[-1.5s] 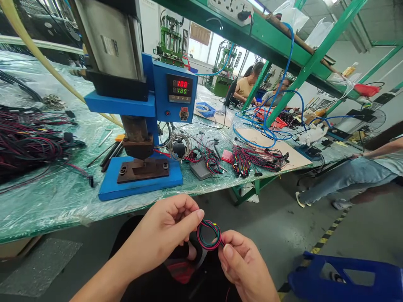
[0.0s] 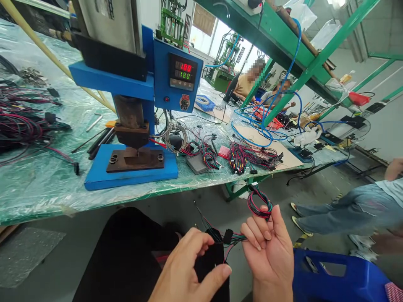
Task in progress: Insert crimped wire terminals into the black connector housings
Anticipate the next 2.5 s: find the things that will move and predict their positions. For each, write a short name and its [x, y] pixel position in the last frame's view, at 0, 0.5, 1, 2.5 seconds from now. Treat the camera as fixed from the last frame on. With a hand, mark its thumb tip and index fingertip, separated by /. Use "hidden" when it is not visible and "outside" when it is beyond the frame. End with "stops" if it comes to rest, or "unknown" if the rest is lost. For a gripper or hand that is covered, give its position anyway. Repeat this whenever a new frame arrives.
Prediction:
red, black and green wire harness with black connectors: [251, 220] [254, 224] [228, 234] [190, 258]
left hand: [226, 265]/[217, 253] [226, 260]/[227, 232] [217, 250]/[212, 267] [189, 276]/[194, 219]
right hand: [274, 204]/[264, 211] [285, 212]/[271, 219] [247, 224]/[231, 227] [207, 259]/[198, 272]

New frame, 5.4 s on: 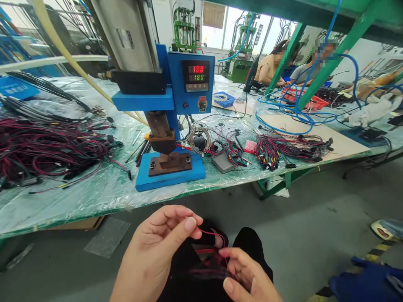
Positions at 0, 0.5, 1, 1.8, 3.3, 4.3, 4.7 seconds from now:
red, black and green wire harness with black connectors: [211, 256] [236, 257] [243, 249] [249, 257] stops
left hand: [195, 218]/[192, 217] [216, 249]/[212, 247] [222, 245]/[222, 251] [214, 244]/[223, 252] [210, 249]/[225, 253] [212, 248]/[216, 258] [214, 248]/[223, 254]

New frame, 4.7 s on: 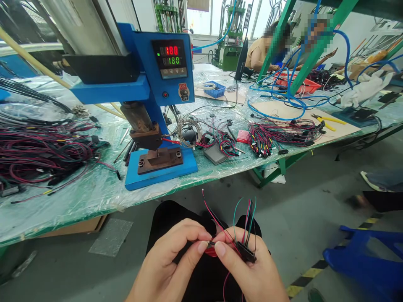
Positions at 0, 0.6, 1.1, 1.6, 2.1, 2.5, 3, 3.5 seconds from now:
left hand: [204, 241]/[212, 246] [204, 241]/[208, 250] [203, 240]/[207, 250] [202, 243]/[208, 252] [201, 248]/[212, 251] [201, 246]/[210, 255] [201, 243]/[204, 256] [200, 241]/[204, 253]
right hand: [217, 241]/[217, 242] [222, 237]/[217, 240] [209, 248]/[208, 249] [215, 241]/[212, 249] [218, 244]/[212, 251] [216, 243]/[213, 252] [221, 238]/[217, 239] [216, 241]/[214, 244]

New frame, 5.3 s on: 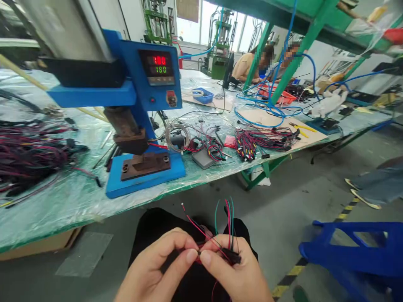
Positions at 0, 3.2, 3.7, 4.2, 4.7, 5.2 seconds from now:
red, black and green wire harness with black connectors: [227, 250] [225, 253] [221, 254] [225, 255] [217, 253] [221, 254]
left hand: [196, 244]/[195, 264] [204, 228]/[207, 235] [189, 226]/[195, 230] [176, 221]/[183, 219] [192, 244]/[198, 261] [210, 244]/[213, 273]
right hand: [202, 253]/[208, 249] [227, 251]/[218, 268] unknown

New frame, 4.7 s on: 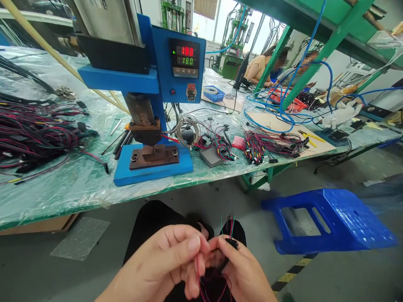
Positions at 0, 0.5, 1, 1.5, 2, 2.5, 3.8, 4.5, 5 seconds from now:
red, black and green wire harness with black connectors: [225, 251] [230, 252] [232, 256] [235, 262] [231, 260] [232, 257] [229, 250] stops
left hand: [204, 239]/[209, 257] [220, 241]/[222, 271] [218, 247]/[220, 248] [214, 245]/[215, 256] [209, 236]/[208, 258] [211, 237]/[213, 256] [217, 233]/[221, 237] [215, 238]/[216, 243] [211, 230]/[218, 235]
right hand: [220, 235]/[209, 247] [216, 250]/[205, 261] [216, 252]/[215, 260] [215, 253]/[212, 257] [213, 248]/[209, 261] [215, 245]/[209, 260] [217, 242]/[217, 255] [220, 248]/[223, 257] unknown

